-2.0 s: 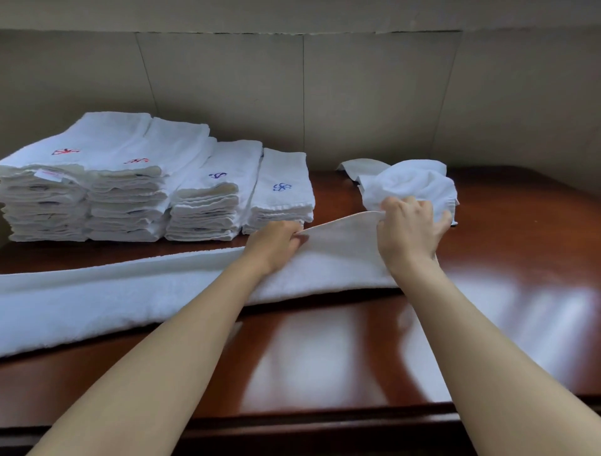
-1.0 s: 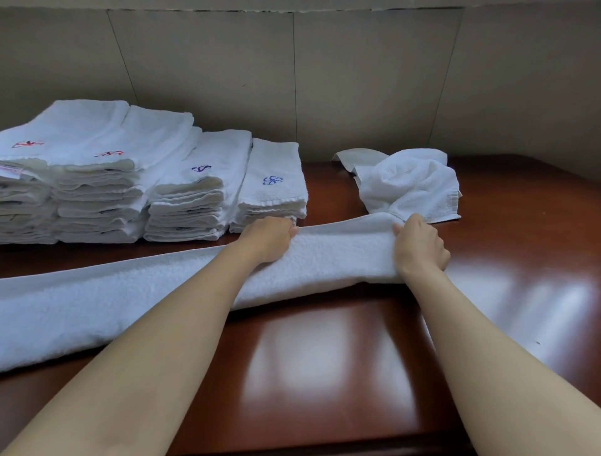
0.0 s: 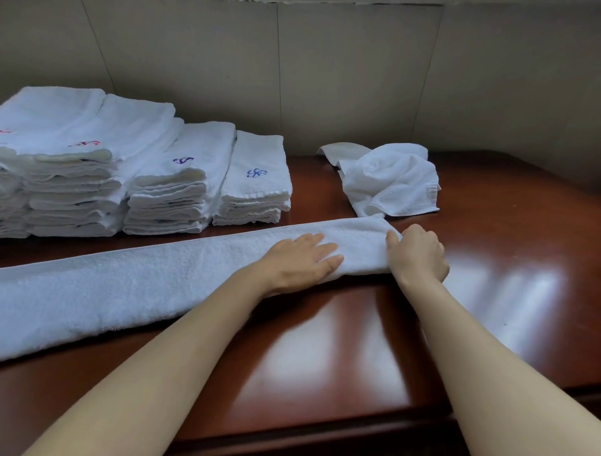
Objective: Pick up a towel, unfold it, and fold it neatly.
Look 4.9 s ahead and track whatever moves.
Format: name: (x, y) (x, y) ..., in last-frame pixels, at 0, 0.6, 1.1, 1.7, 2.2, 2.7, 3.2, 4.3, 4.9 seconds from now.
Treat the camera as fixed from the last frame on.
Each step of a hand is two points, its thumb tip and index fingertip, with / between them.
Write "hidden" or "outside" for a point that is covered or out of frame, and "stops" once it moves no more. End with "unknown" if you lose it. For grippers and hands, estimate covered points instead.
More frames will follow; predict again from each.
white towel with red flower emblem: (155, 282) (153, 282) (147, 281) (161, 285) (185, 273) (189, 271) (184, 277) (213, 246) (296, 253)
left hand: (338, 257)/(337, 241) (332, 262)/(337, 239) (282, 249)/(286, 229) (135, 261)/(132, 241) outside outside outside (167, 278)/(163, 216) (167, 284)/(188, 239)
right hand: (396, 230)/(409, 236) (418, 243)/(418, 234) (352, 240)/(348, 239) (161, 259)/(170, 266) (114, 255)/(126, 247) (129, 233)/(131, 237) outside (232, 190)/(236, 159) (386, 204)/(382, 215)

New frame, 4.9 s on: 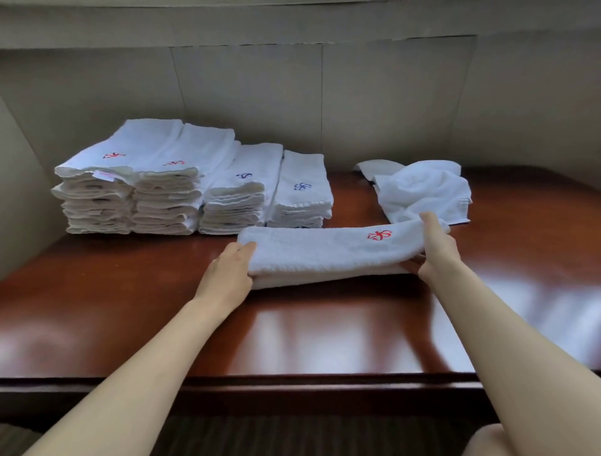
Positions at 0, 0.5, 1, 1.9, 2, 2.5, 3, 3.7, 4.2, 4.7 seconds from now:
white towel with red flower emblem: (338, 252) (341, 252) (343, 251) (291, 239) (272, 229) (146, 210) (93, 162) (139, 119) (139, 145) (139, 137)
left hand: (237, 271)/(252, 238) (239, 272)/(256, 240) (252, 272)/(255, 243) (216, 186)/(219, 180) (199, 166)/(201, 150) (18, 72)/outside (47, 213)/(58, 203) (90, 122)/(108, 137) (104, 137)/(95, 155) (96, 137)/(94, 133)
right hand: (417, 213)/(413, 223) (416, 241)/(417, 225) (439, 240)/(439, 225) (270, 193)/(301, 160) (247, 182)/(283, 138) (57, 81)/(67, 46) (19, 42)/(28, 21) (124, 44)/(129, 37) (138, 108)/(139, 89) (129, 132)/(141, 136)

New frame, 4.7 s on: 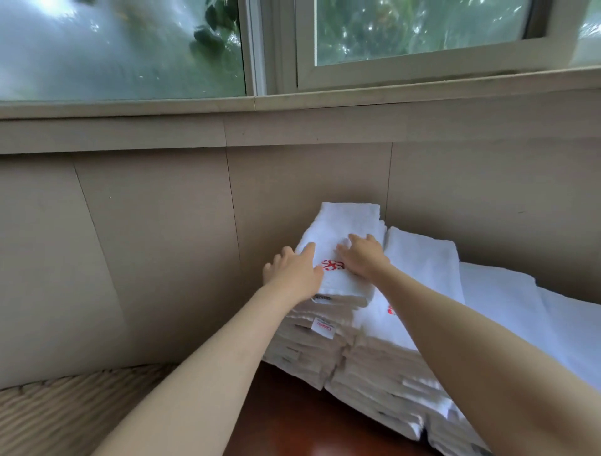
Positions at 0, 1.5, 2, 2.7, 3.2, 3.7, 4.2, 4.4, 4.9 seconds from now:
white towel with red flower emblem: (343, 244) (342, 243) (342, 251) (333, 234) stops
left hand: (318, 263)/(311, 250) (318, 234)/(321, 216) (316, 244)/(324, 232) (384, 296)/(381, 297) outside outside unknown
right hand: (342, 246)/(348, 246) (367, 209)/(364, 214) (372, 225)/(365, 209) (478, 282)/(468, 288) outside outside outside outside outside

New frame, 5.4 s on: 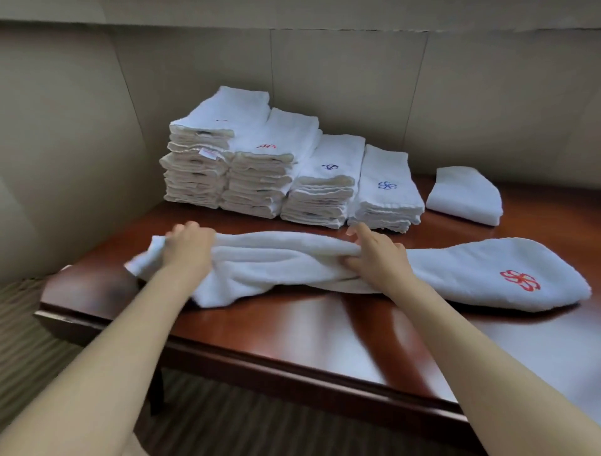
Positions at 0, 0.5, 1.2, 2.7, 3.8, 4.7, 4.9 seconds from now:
white towel with red flower emblem: (329, 263) (323, 260) (318, 250) (289, 228) (301, 278) (311, 208) (290, 251)
left hand: (190, 245)/(199, 237) (263, 267)/(279, 251) (295, 284)/(282, 259) (180, 153)/(188, 156) (242, 251)/(230, 225) (185, 155)/(196, 142) (180, 242)/(200, 236)
right hand: (345, 256)/(351, 234) (348, 231)/(358, 231) (334, 251)/(340, 260) (436, 179)/(430, 175) (325, 268)/(327, 254) (396, 199)/(397, 196) (359, 265)/(371, 272)

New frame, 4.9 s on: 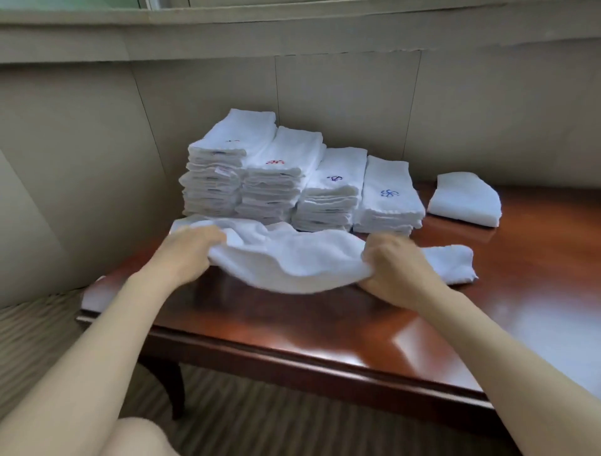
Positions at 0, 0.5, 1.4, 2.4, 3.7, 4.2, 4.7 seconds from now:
white towel with red flower emblem: (300, 256) (309, 318) (321, 312) (346, 321) (298, 301) stops
left hand: (202, 251)/(219, 245) (338, 259)/(348, 256) (450, 258)/(450, 255) (256, 230)/(264, 233) (129, 284)/(150, 267) (171, 266)/(172, 251) (193, 248)/(185, 242)
right hand: (364, 265)/(375, 271) (417, 256)/(428, 269) (499, 238)/(510, 215) (343, 259)/(328, 259) (202, 270)/(206, 278) (211, 266)/(217, 263) (240, 243)/(250, 245)

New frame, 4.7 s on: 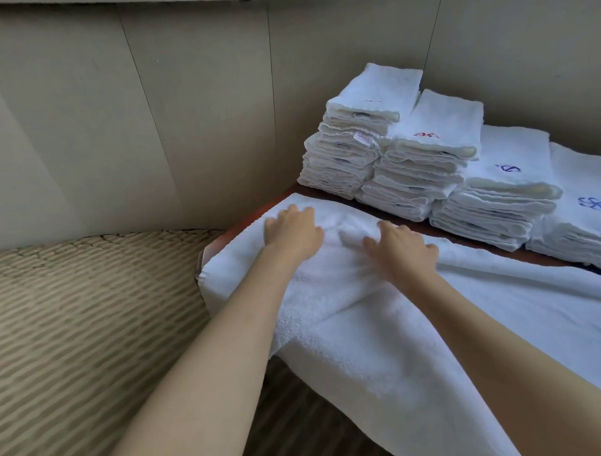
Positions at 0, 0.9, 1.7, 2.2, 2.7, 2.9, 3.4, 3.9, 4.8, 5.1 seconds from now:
white towel with red flower emblem: (441, 329) (439, 344) (447, 363) (439, 354) (467, 363) (467, 364) (456, 364) (471, 360) (445, 330) (443, 328)
left hand: (316, 227)/(306, 217) (403, 239)/(401, 228) outside (548, 298)/(531, 268) outside outside (544, 297)/(519, 266) (367, 228)/(356, 214) (314, 210)/(301, 198) (309, 201)/(309, 203)
right hand: (373, 234)/(380, 236) (529, 285)/(519, 271) outside outside outside outside outside (430, 275)/(423, 264) (345, 228)/(347, 221) (391, 224)/(403, 226)

